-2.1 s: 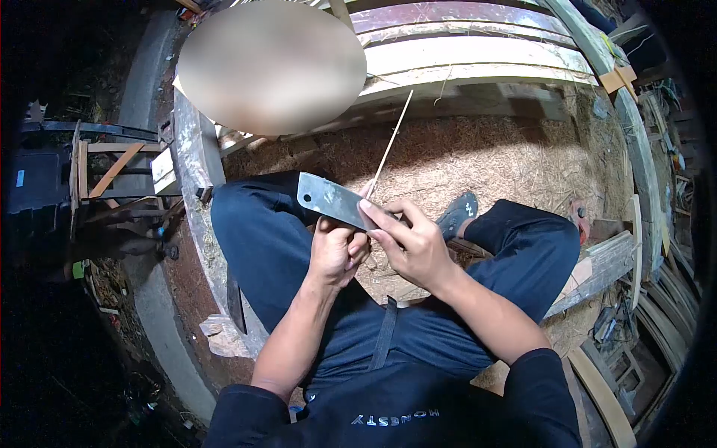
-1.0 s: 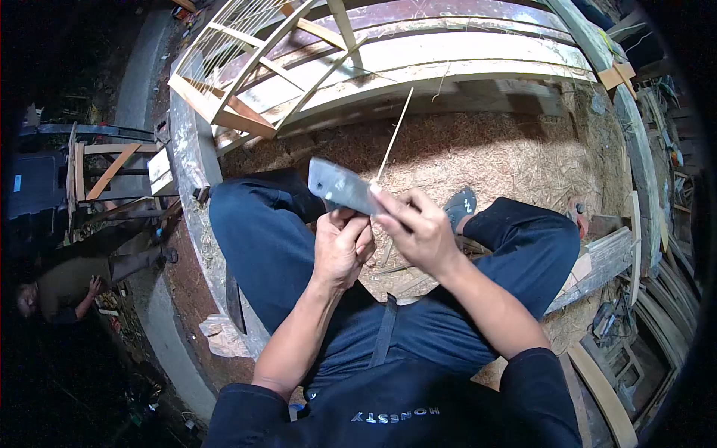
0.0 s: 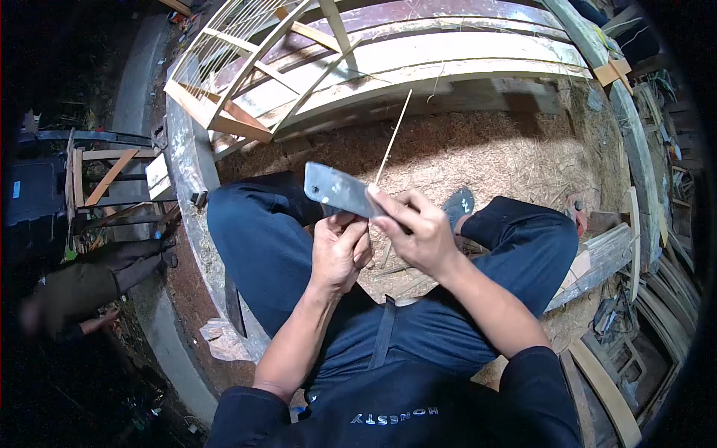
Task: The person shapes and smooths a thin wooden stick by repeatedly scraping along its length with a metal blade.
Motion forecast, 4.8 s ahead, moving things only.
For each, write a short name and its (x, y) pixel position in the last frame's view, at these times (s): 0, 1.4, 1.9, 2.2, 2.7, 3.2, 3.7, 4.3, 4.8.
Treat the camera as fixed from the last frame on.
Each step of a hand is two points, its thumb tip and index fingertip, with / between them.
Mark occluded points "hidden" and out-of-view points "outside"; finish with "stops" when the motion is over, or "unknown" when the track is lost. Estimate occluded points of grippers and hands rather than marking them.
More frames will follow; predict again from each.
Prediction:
metal cleaver knife: (358, 199) (388, 177) (402, 161) (487, 102) (487, 111) (450, 106) (494, 97) (507, 132) (524, 129)
thin wooden stick: (388, 152) (407, 152) (416, 137) (420, 147) (435, 146) (439, 112) (454, 126) (459, 138) (460, 132)
left hand: (364, 217)/(366, 227) (381, 207)/(381, 178) (384, 195)/(396, 175) (385, 204)/(392, 177) (403, 210)/(412, 179) (416, 171)/(425, 126) (417, 194)/(432, 150) (432, 188)/(440, 152) (426, 183)/(434, 150)
right hand: (375, 222)/(373, 189) (393, 206)/(396, 163) (409, 185)/(411, 147) (475, 117)/(473, 100) (456, 111)/(451, 103) (442, 147)/(459, 79) (485, 123)/(503, 83) (467, 134)/(462, 140) (495, 116)/(484, 111)

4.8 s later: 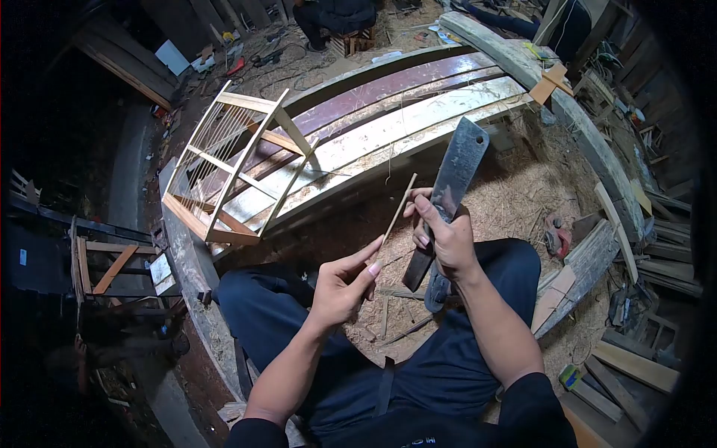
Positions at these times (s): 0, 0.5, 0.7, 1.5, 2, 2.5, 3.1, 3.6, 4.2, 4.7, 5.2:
metal cleaver knife: (447, 198) (475, 189) (484, 187) (445, 201) (395, 236) (410, 224) (432, 210) (432, 211) (426, 214) (422, 216) (415, 224)
thin wooden stick: (395, 218) (421, 215) (401, 214) (334, 209) (338, 231) (381, 202) (413, 201) (417, 198) (408, 203) (409, 198) (392, 197)
left hand: (378, 266)/(380, 237) (374, 268)/(380, 260) (349, 249)/(349, 244) (262, 202)/(274, 200) (281, 192)/(293, 193) (274, 193)/(295, 185) (351, 227)/(360, 234) (365, 239)/(376, 234) (372, 241)/(378, 240) (379, 247)/(386, 240) (366, 234)/(379, 218)
right hand: (419, 198)/(411, 195) (448, 179)/(448, 182) (462, 176)/(462, 177) (422, 212)/(418, 219) (382, 256)/(381, 252) (384, 235)/(383, 230) (402, 212)/(403, 214) (403, 213)/(402, 210) (397, 217)/(394, 214) (392, 223)/(388, 216) (419, 196)/(387, 215)

